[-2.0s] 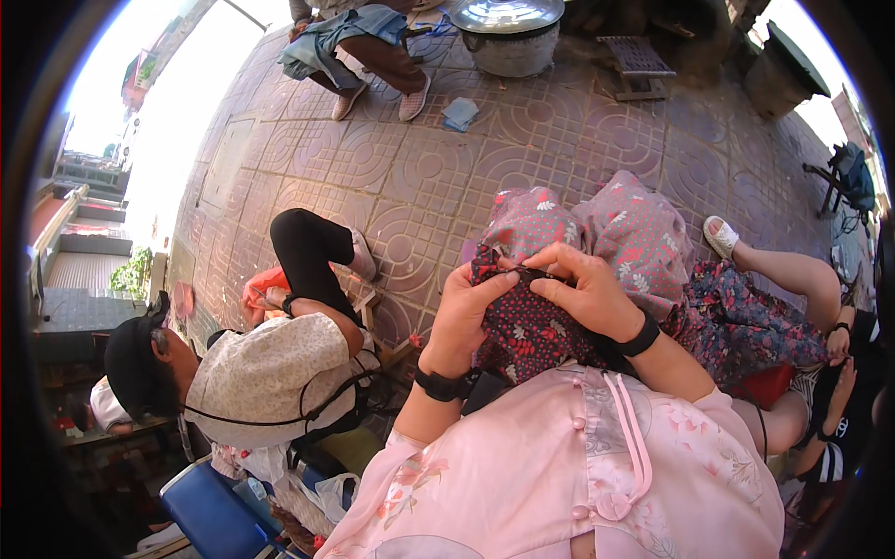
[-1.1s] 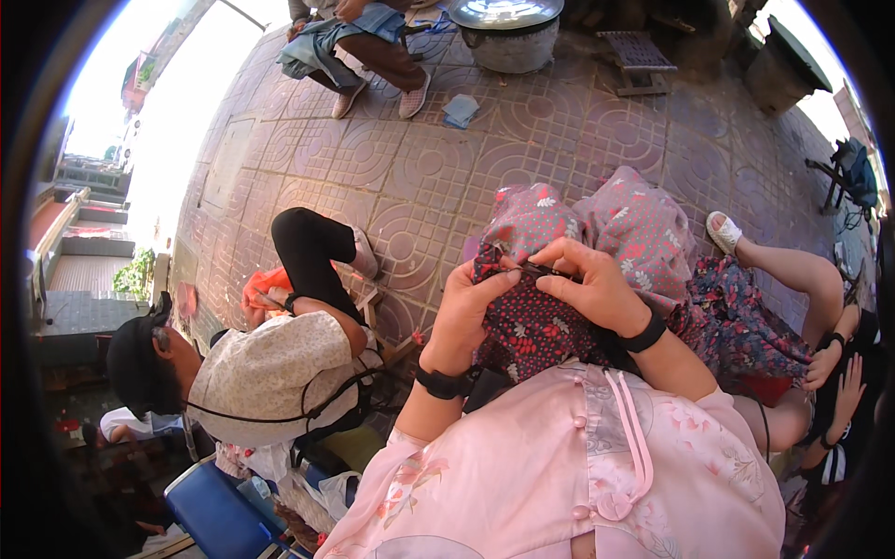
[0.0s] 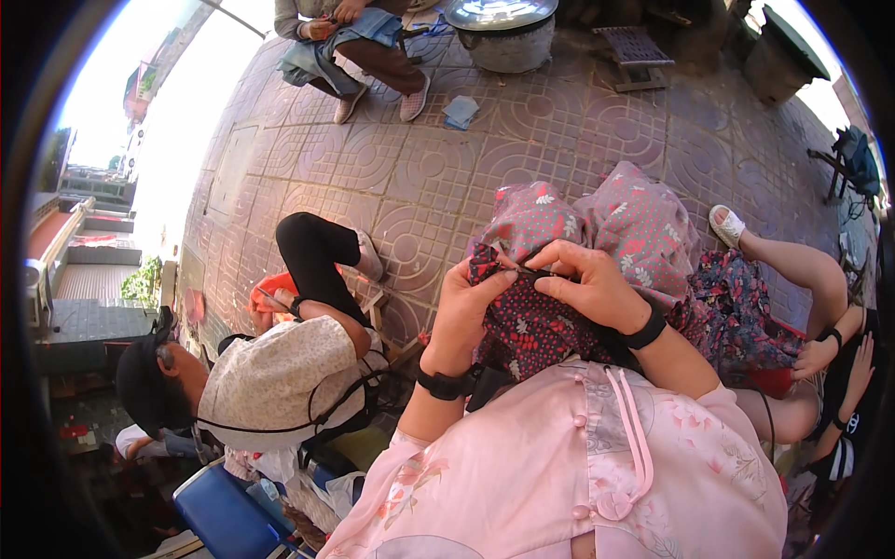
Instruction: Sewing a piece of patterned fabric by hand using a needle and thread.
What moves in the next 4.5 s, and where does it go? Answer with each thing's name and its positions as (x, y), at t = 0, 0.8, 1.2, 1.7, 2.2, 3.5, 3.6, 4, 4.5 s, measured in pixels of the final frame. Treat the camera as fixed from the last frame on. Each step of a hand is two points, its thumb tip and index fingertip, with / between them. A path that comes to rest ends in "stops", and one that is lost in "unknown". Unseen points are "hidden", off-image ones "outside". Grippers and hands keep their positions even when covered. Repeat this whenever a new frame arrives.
small black thread snips: (540, 273) (539, 274) (544, 259) (546, 254) (547, 269) (543, 274) (544, 274) (548, 261) (564, 269)
left hand: (513, 274)/(512, 267) (518, 277)/(517, 269) (516, 280)/(514, 270) (523, 288)/(525, 279) (506, 268)/(514, 273) (508, 265)/(524, 275) (510, 265)/(525, 275) (508, 262)/(525, 271) (502, 255)/(515, 265)
right hand: (541, 286)/(534, 269) (539, 287)/(533, 269) (545, 273)/(540, 259) (551, 265)/(546, 249) (546, 283)/(539, 262) (544, 285)/(537, 272) (543, 287)/(537, 274) (547, 275)/(542, 261) (559, 283)/(555, 260)

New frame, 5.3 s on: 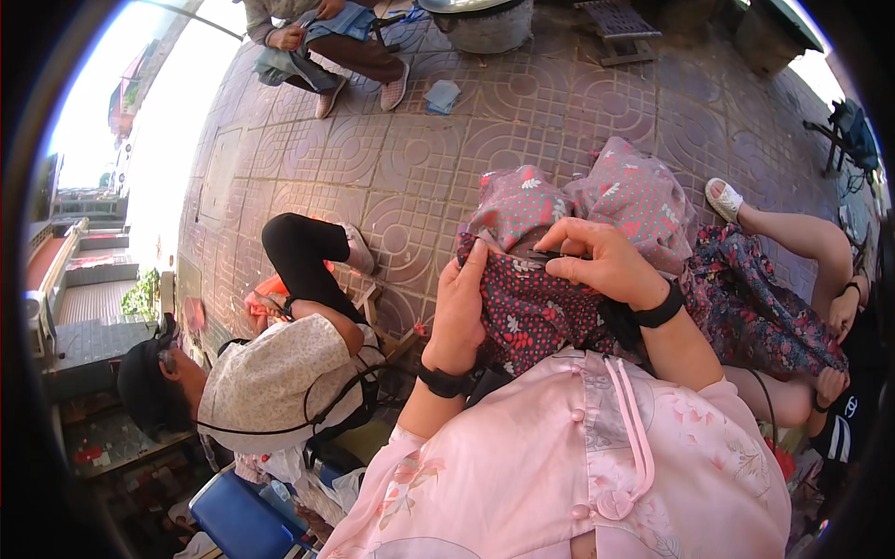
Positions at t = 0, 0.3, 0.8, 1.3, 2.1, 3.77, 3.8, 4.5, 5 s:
left hand: (479, 242)/(499, 253) (481, 241)/(503, 252) (478, 240)/(503, 251) (480, 239)/(502, 250) (519, 261)/(519, 255) (525, 263)/(527, 258) stops

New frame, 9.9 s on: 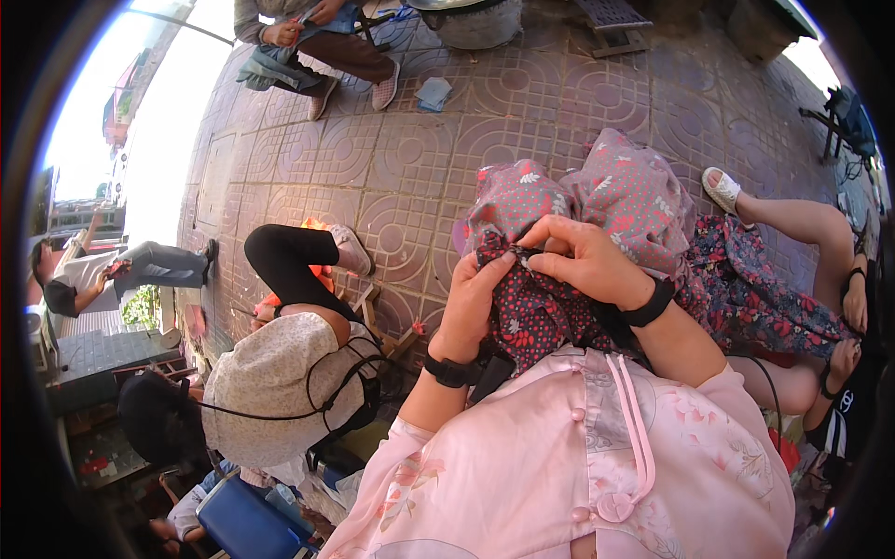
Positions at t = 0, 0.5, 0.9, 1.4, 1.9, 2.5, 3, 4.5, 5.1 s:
dark floral fabric with red dots: (540, 298) (540, 301) (527, 292) (533, 278) (523, 297) (463, 411) (517, 324) (503, 276) (492, 282)
small black thread snips: (530, 252) (530, 254) (524, 233) (543, 231) (559, 255) (571, 377) (594, 250) (487, 219) (478, 233)
right hand: (533, 263)/(526, 248) (532, 264)/(527, 252) (535, 247)/(529, 230) (546, 249)/(545, 229) (554, 277)/(554, 258) (564, 392)/(558, 379) (590, 283)/(582, 273) (494, 235)/(487, 213) (486, 252)/(473, 224)

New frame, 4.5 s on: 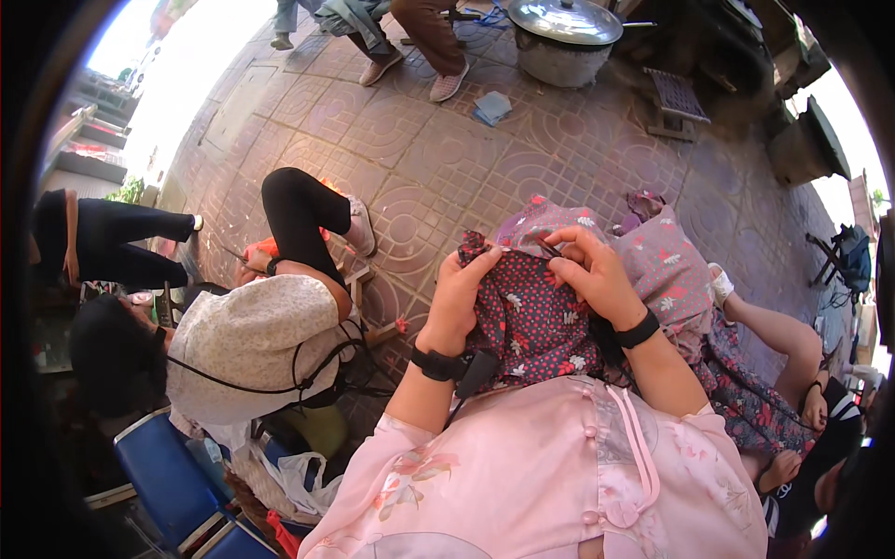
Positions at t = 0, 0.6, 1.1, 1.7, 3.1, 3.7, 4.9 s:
dark floral fabric with red dots: (545, 305) (545, 309) (537, 313) (535, 321) (542, 321) stops
small black thread snips: (550, 249) (547, 260) (538, 266) (529, 273) (537, 276) stops
left hand: (495, 250)/(499, 249) (501, 258)/(500, 251) (489, 264)/(491, 254) (499, 274)/(501, 265) stops
right hand: (553, 265)/(550, 243) (549, 279)/(545, 250) (538, 286)/(534, 257) (533, 290)/(526, 264) (539, 292)/(535, 271) stops

